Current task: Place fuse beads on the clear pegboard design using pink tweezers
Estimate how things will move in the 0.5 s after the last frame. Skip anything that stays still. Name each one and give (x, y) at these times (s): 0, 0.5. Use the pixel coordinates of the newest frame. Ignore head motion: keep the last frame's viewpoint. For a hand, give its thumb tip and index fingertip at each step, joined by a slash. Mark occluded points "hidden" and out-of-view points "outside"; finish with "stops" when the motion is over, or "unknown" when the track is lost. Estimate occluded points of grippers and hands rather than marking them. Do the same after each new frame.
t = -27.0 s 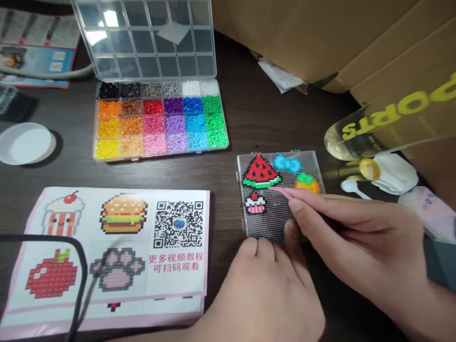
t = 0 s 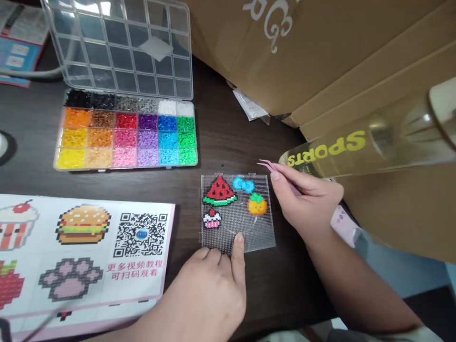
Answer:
pink tweezers: (279, 174) (263, 172)
left hand: (211, 281)/(241, 240) (231, 270)/(241, 240)
right hand: (271, 175)/(270, 163) (255, 171)/(244, 161)

